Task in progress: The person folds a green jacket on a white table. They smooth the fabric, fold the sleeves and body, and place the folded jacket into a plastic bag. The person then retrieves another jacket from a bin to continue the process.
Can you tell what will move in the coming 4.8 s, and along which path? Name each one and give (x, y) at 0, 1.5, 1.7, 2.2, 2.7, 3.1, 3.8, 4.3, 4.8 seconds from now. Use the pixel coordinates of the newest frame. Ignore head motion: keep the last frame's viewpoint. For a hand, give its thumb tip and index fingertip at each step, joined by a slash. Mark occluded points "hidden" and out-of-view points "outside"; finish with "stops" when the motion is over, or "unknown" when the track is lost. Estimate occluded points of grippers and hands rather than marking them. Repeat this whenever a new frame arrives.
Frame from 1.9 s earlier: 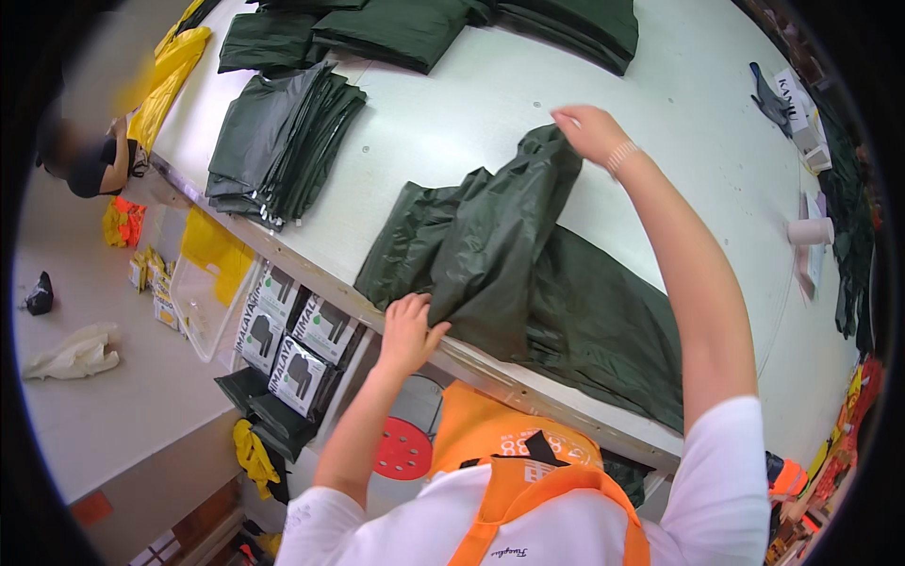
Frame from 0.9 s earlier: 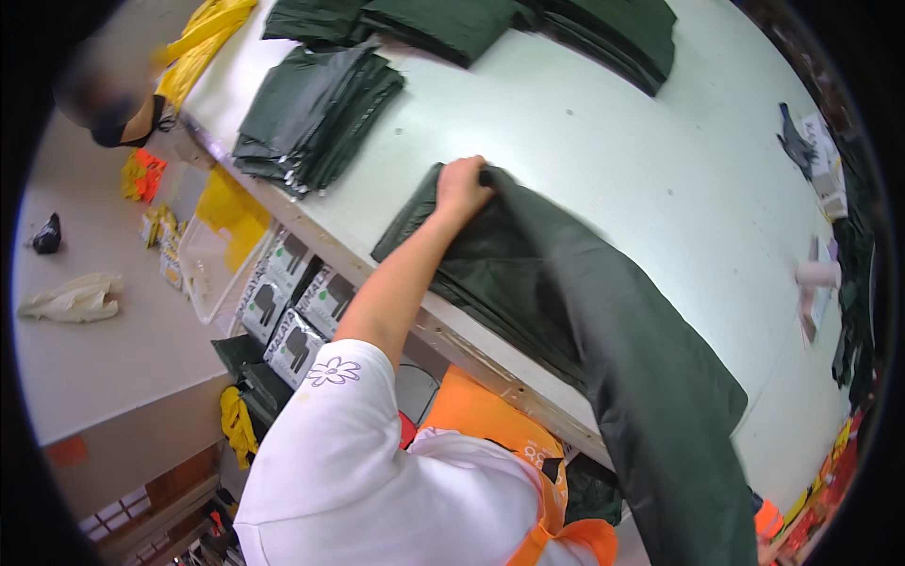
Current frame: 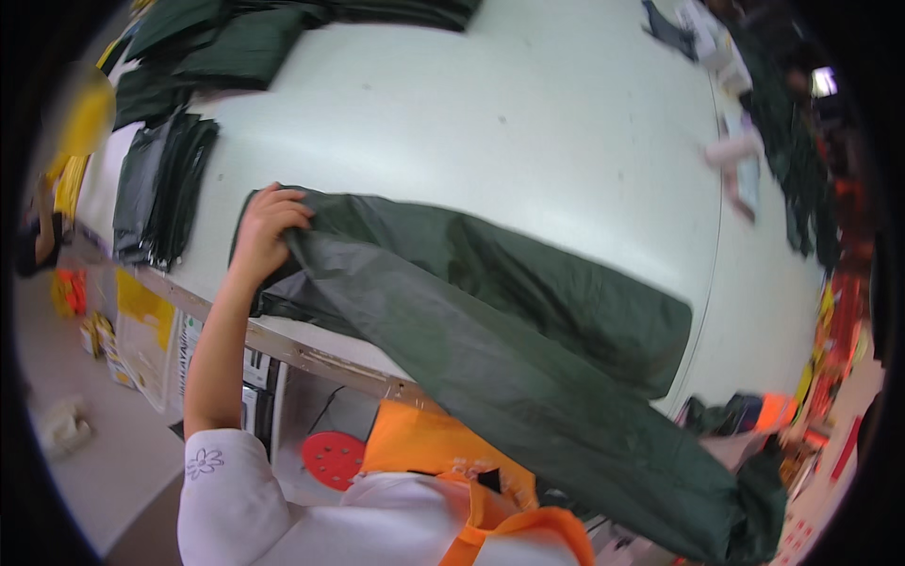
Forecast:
dark green rain pants: (481, 325) (505, 309) (486, 305) (461, 287) (448, 282) (485, 301) (468, 282) (425, 273) (419, 265)
left hand: (285, 226)/(299, 221) (404, 275)/(377, 226) (406, 274)/(376, 226) (420, 271)/(388, 227) (316, 209)/(281, 195) (569, 332)/(586, 278) (514, 248)/(531, 272) (472, 251)/(487, 266) (473, 253)/(489, 265)
right hand: (718, 469)/(720, 457) (688, 325)/(675, 321) (696, 330)/(679, 323) (672, 316)/(668, 319) unknown

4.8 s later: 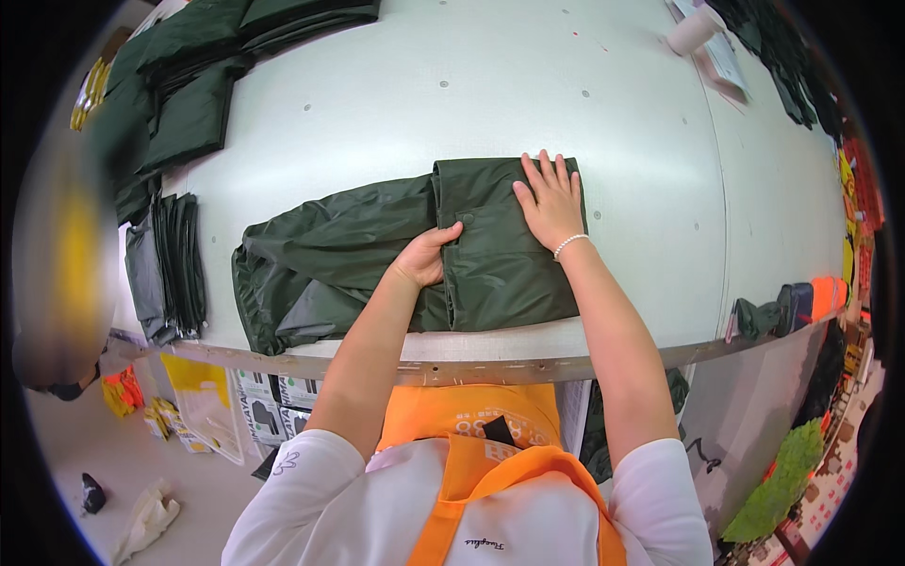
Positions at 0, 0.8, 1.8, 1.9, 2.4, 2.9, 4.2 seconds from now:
dark green rain pants: (417, 252) (330, 274) (330, 274) (330, 274) (330, 274) (330, 274) (308, 274)
folded dark green jacket: hidden (163, 56) (218, 38) (212, 36) (183, 44) (307, 239) (375, 258)
left hand: (456, 224)/(478, 230) (417, 290)/(396, 205) (415, 318)/(409, 237) (416, 320)/(408, 237) (404, 318)/(401, 244) (379, 286)/(378, 243) (236, 338)/(231, 350)
right hand: (518, 187)/(525, 157) (430, 283)/(423, 233) (271, 1)/(281, 6) (266, 4)/(276, 7) (228, 27)/(230, 23) (393, 254)/(384, 228) (400, 293)/(379, 238)

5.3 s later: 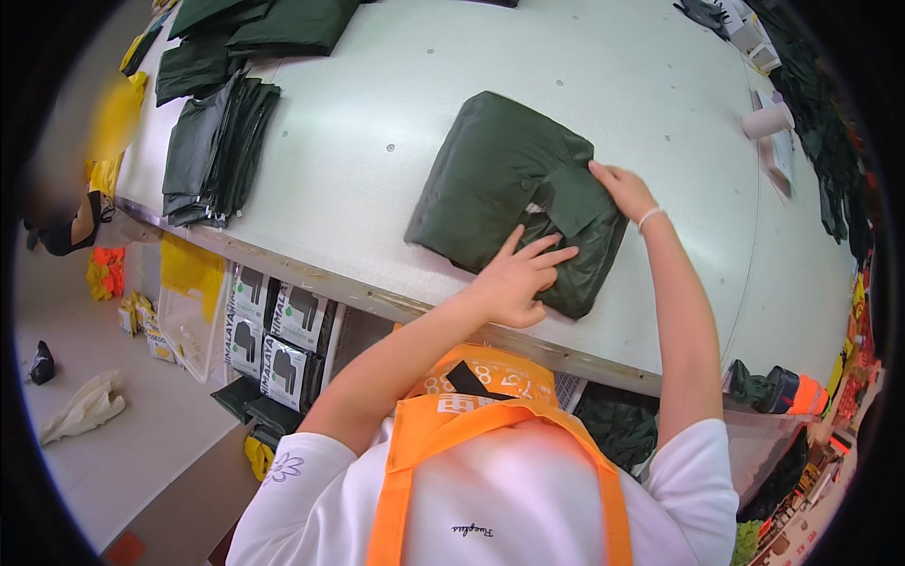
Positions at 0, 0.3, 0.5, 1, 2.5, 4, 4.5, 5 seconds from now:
dark green rain pants: (516, 198) (511, 242) (500, 254) (496, 250) (388, 150) (429, 306) (461, 273) (463, 317)
green Himalaya plastic bag: (202, 149) (202, 149) (202, 149) (202, 149) (359, 123) (501, 174) (533, 187) (489, 198)
left hand: (533, 296)/(530, 292) (492, 284)/(489, 232) (483, 305)/(475, 249) (445, 302)/(400, 278) (340, 209)/(343, 210) (467, 232)/(485, 220) (419, 235)/(430, 226) (415, 334)/(410, 319)
right hand: (590, 169)/(599, 174) (558, 290)/(575, 308) (559, 245)/(581, 260) (538, 265)/(587, 252) (364, 191)/(363, 132) (438, 398)/(449, 349) (454, 325)/(476, 293) (472, 278)/(492, 278)

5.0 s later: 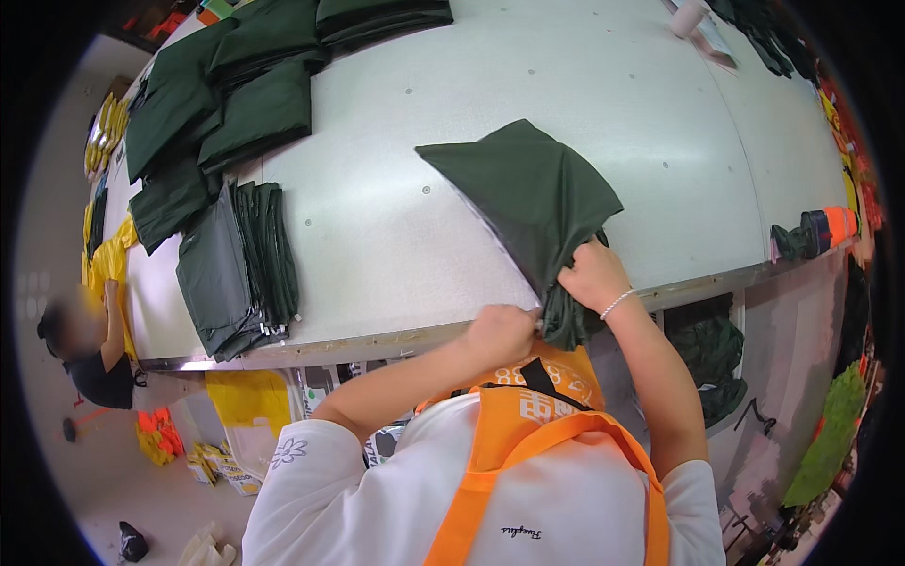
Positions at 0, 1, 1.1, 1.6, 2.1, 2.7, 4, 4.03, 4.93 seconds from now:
dark green rain pants: (566, 304) (559, 261) (562, 254) (497, 206) (527, 213) (548, 212) (588, 191) (585, 192) hidden
green Himalaya plastic bag: (526, 198) (580, 161) (573, 151) (483, 158) (513, 157) (517, 163) (547, 152) (543, 152) (536, 186)
left hand: (534, 340)/(522, 330) (494, 252)/(509, 208) (497, 260)/(505, 219) (490, 257)/(486, 234) (529, 299)/(524, 275) (518, 251)/(552, 182) (546, 210)/(595, 177) (546, 212)/(594, 181) (568, 254)/(589, 224)
right hand: (560, 268)/(572, 260) (612, 180)/(588, 177) (599, 166)/(576, 166) (513, 296)/(511, 271) (547, 253)/(532, 248) (533, 257)/(518, 257) (548, 241)/(548, 237) (545, 239)/(546, 237) (559, 298)/(558, 289)

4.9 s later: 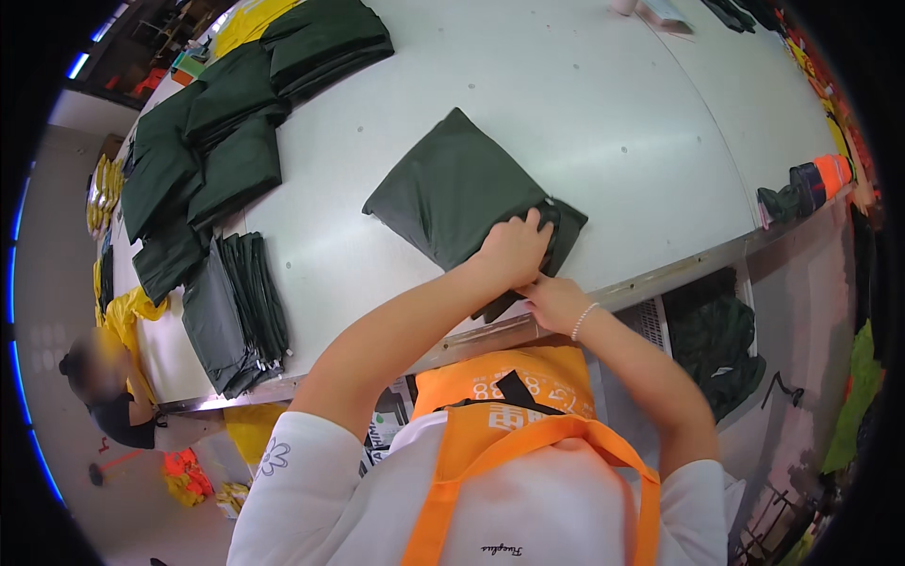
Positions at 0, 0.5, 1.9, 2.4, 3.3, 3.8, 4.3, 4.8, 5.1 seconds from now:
green Himalaya plastic bag: (467, 202) (467, 201) (488, 239) (475, 254) (484, 252) stops
left hand: (527, 261)/(545, 226) (536, 215)/(545, 188) (553, 226)/(554, 190) (530, 228)/(524, 214) (533, 215)/(539, 189) (523, 181)/(517, 186) stops
right hand: (526, 305)/(524, 297) (527, 302)/(529, 301) (581, 216)/(583, 210) (527, 224)/(529, 217) (541, 181)/(543, 186) (532, 177)/(540, 178) (537, 178)/(537, 174) (534, 175)/(536, 177) (533, 169)/(537, 170)

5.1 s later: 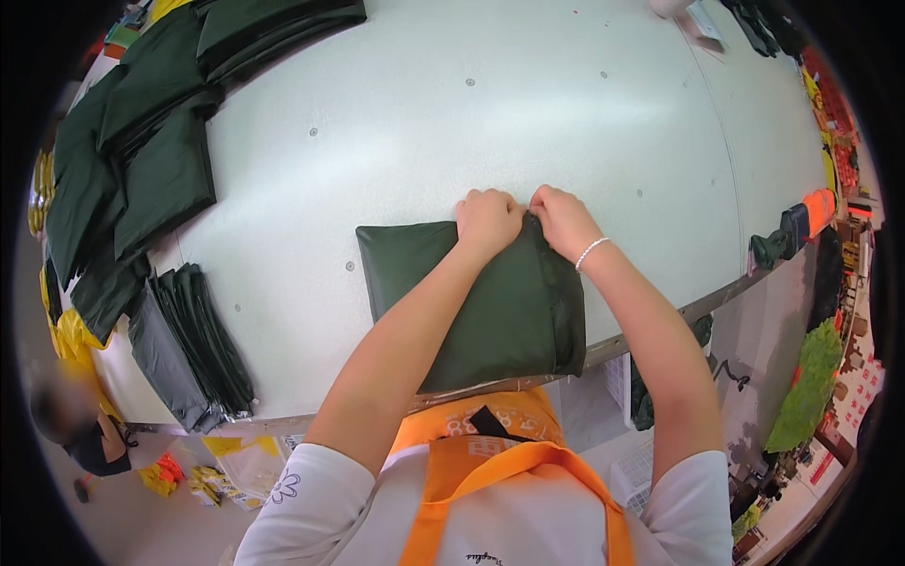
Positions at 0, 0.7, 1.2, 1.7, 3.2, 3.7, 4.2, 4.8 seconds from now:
green Himalaya plastic bag: (474, 301) (468, 294) (464, 286) (473, 294) (486, 343) (416, 456) (380, 518) hidden
left hand: (520, 206)/(509, 213) (524, 207)/(504, 212) (535, 220)/(500, 222) (540, 225)/(502, 222) (440, 359)/(405, 331) (409, 478)/(390, 487) (355, 514)/(360, 515) (456, 379)/(450, 373)
right hand: (535, 207)/(539, 207) (551, 290)/(558, 273) (550, 297)/(553, 291) (550, 258)/(545, 240) (561, 340)/(573, 316) (439, 437)/(422, 399) (388, 478)/(378, 462) (555, 367)/(552, 364)

